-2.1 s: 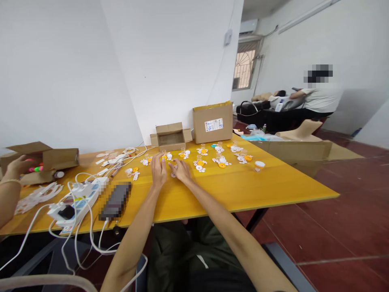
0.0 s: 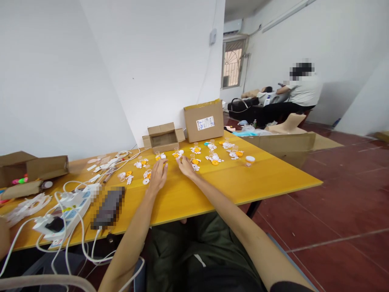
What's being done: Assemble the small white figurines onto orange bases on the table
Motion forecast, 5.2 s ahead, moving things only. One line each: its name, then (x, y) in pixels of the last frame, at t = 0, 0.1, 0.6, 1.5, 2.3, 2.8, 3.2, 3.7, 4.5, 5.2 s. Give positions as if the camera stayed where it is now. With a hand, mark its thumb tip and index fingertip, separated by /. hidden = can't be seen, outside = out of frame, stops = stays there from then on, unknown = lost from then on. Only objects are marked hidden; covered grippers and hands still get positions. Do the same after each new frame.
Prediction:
small white figurine: (250, 159) (250, 159) (250, 159) (223, 169) (173, 170) stops
clear plastic capsule cup: (249, 163) (249, 163) (249, 163) (221, 174) (174, 173) (173, 173) (173, 172) stops
left hand: (167, 164)/(169, 162) (168, 165)/(170, 163) (173, 174)/(176, 174) (172, 172)/(173, 170) (172, 166)/(175, 169) (172, 166)/(173, 171) (171, 164)/(171, 170) stops
right hand: (175, 159)/(176, 158) (175, 160)/(176, 157) (180, 180)/(175, 176) (219, 175)/(216, 168) (170, 174)/(173, 168) (170, 174)/(172, 170) (169, 171)/(173, 171) stops

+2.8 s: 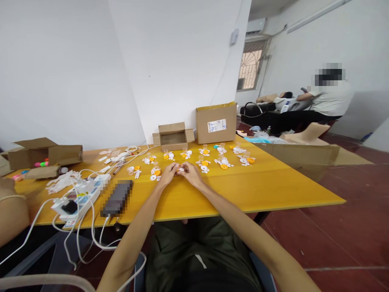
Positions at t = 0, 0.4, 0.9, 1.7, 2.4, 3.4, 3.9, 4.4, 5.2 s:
small white figurine: (181, 170) (180, 169) (180, 168) (179, 168) (180, 167) (170, 163) (171, 163) (172, 165) (178, 166)
round orange base: hidden hidden hidden hidden hidden (173, 165) (173, 165) (175, 166) (181, 167)
clear plastic capsule cup: (181, 172) (181, 171) (181, 170) (181, 170) (182, 169) (183, 168) (181, 166) (181, 161) (181, 161)
left hand: (180, 165)/(180, 170) (179, 163)/(178, 169) (178, 162)/(177, 170) (179, 161)/(177, 170) (179, 162)/(176, 169) (173, 161)/(170, 160) (173, 161)/(171, 161) (175, 165)/(173, 163) (181, 169)/(178, 167)

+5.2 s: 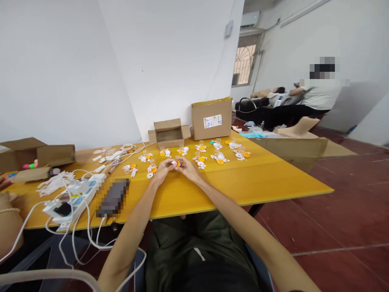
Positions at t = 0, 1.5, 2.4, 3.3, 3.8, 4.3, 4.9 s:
right hand: (173, 169)/(173, 162) (175, 170)/(174, 166) (173, 171)/(175, 167) stops

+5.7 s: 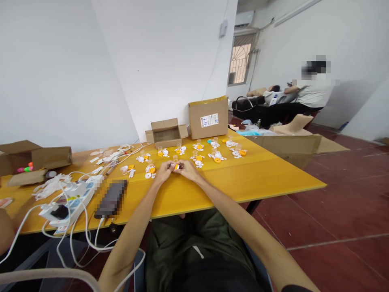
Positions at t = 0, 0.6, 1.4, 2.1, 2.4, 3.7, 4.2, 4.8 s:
round orange base: (177, 167) (177, 167) (169, 177) stops
left hand: (177, 166)/(177, 167) (177, 166)/(177, 167) (172, 163)/(171, 160) (179, 164)/(177, 162) stops
right hand: (172, 172)/(173, 170) (172, 172)/(174, 169) (167, 184)/(167, 177) (174, 162)/(175, 164) (174, 161)/(175, 167) (174, 160)/(177, 170) stops

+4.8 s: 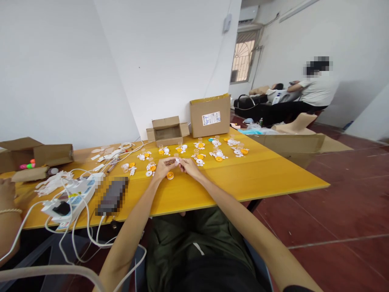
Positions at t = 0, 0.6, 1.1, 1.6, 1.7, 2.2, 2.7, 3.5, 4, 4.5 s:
left hand: (180, 165)/(179, 160) (181, 166)/(178, 163) (181, 167)/(178, 164) (181, 168)/(178, 166) (181, 168)/(179, 165) (181, 167)/(181, 168) (181, 165)/(180, 168) (175, 165)/(177, 163) (171, 166)/(173, 163) (170, 166)/(173, 165)

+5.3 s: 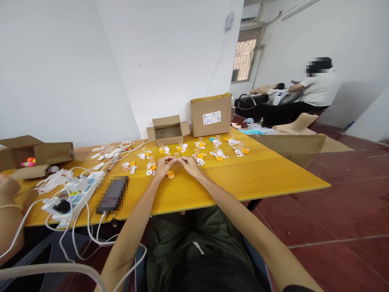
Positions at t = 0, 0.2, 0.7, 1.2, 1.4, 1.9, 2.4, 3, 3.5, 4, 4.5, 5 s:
small white figurine: (176, 159) (168, 158) (171, 159) (174, 160) (176, 160) (177, 160) (178, 160) (177, 159) (175, 162) (176, 164) (175, 165) (171, 162)
right hand: (177, 161)/(174, 164) (179, 162)/(175, 158) (179, 165)/(174, 155) (175, 160)/(174, 162) (175, 160)/(174, 165) (177, 158)/(178, 165) (176, 157)/(179, 166) (178, 155)/(179, 165) (180, 159)/(179, 161) (180, 164)/(175, 162) (177, 164)/(174, 164) (174, 168)/(171, 166)

